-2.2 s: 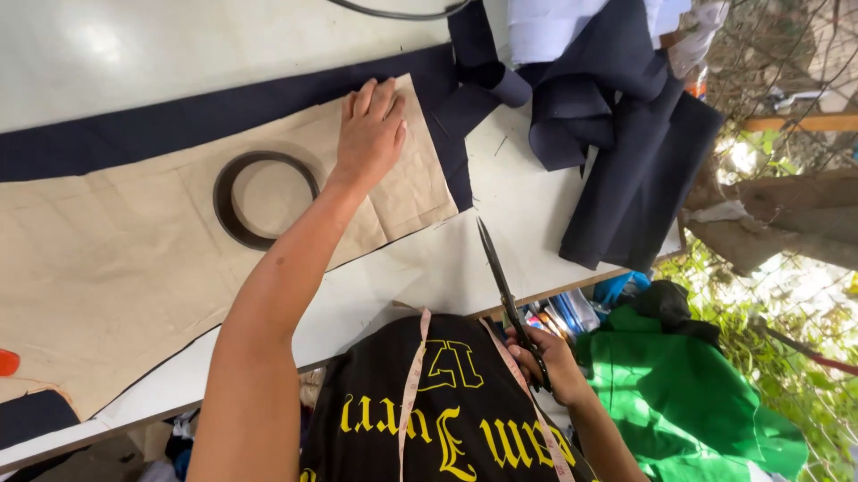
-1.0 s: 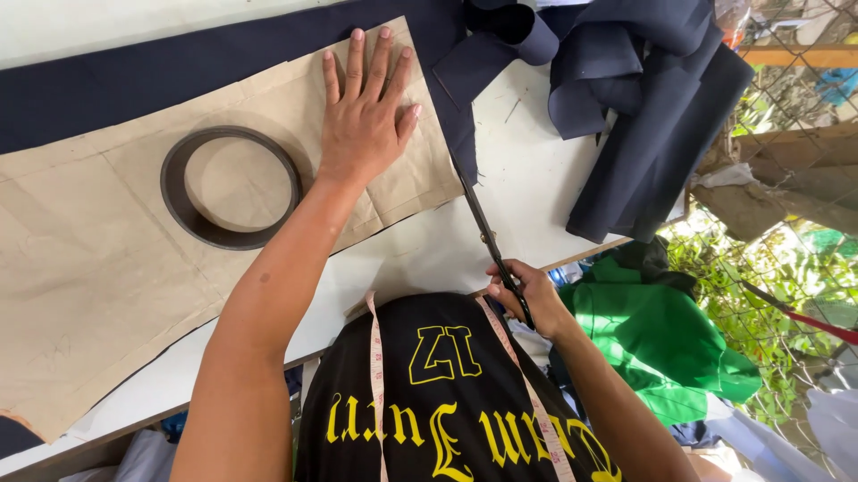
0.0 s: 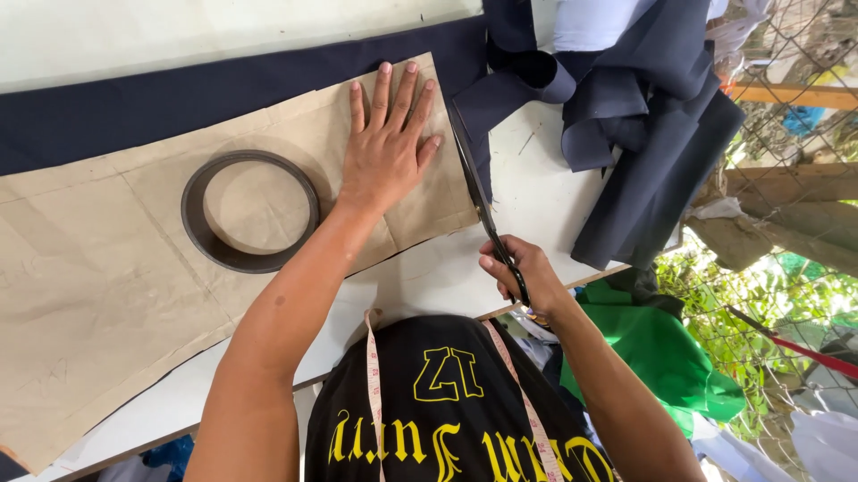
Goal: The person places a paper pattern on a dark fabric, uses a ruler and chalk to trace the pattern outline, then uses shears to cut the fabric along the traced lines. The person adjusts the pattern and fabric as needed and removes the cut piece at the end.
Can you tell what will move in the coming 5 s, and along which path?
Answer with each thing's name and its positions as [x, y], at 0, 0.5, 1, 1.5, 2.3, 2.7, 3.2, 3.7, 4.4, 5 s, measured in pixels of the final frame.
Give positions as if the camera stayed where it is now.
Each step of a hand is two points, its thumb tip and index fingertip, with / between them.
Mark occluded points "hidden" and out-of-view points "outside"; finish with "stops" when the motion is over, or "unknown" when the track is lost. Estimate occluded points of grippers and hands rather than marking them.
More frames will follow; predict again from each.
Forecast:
black tailor's shears: [485, 213] [475, 181] [469, 162] [470, 165] [544, 53] [534, 20] [524, 18] [501, 31] [454, 42] [397, 60]
left hand: [441, 133]/[434, 79] [438, 130]/[430, 77] [437, 131]/[427, 78] [436, 132]/[425, 77] [433, 135]/[427, 83] [433, 142]/[422, 104] [433, 138]/[421, 101] [433, 137]/[420, 100] [434, 138]/[420, 104] [437, 154]/[426, 104]
right hand: [479, 257]/[483, 257] [469, 227]/[477, 231] [463, 209]/[472, 218] [467, 211]/[478, 227] [589, 92]/[602, 77] [595, 56]/[595, 16] [584, 45]/[593, 18] [550, 64]/[555, 20] [498, 73]/[514, 49] [442, 100]/[448, 58]

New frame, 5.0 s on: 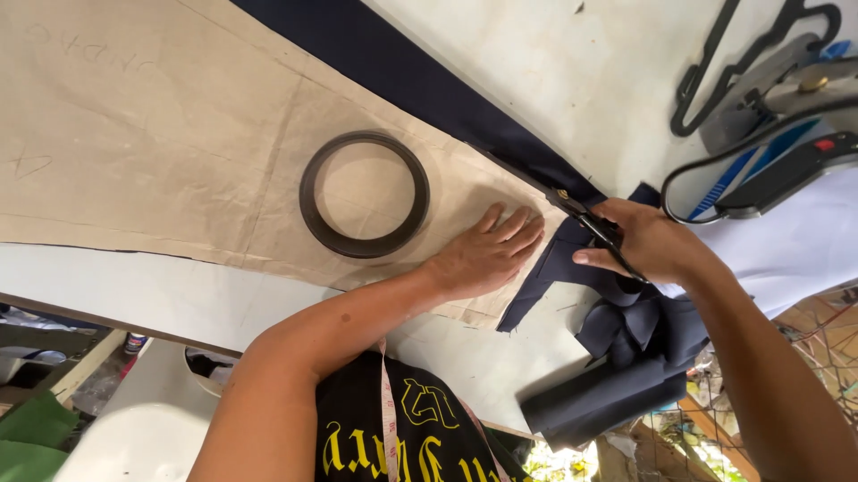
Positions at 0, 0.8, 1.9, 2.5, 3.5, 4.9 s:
black tailor's shears: [560, 199] [510, 163] [489, 162] [474, 145] [402, 102] [251, 13]
left hand: [516, 269]/[540, 234] [514, 248]/[533, 230] [289, 128]/[300, 104] [288, 124]/[300, 100] [289, 142]/[299, 102] outside
right hand: [574, 254]/[589, 226] [531, 214]/[540, 190] [514, 230]/[521, 176] [489, 198]/[503, 168] [421, 155]/[436, 131] [250, 87]/[289, 69]

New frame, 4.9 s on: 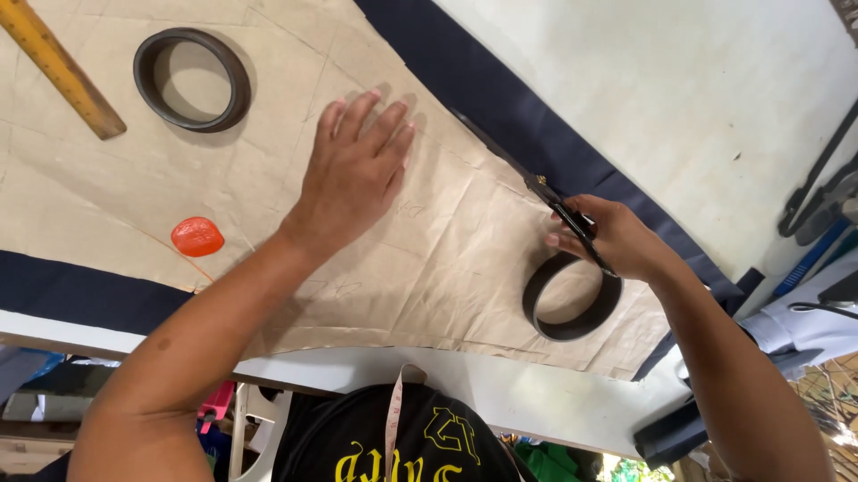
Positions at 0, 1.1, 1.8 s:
black tailor's shears: [536, 185] [473, 134] [413, 64]
left hand: [404, 158]/[417, 133] [388, 150]/[397, 124] [381, 146]/[385, 122]
right hand: [548, 245]/[556, 221] [481, 197]/[492, 186] [420, 135]/[440, 135]

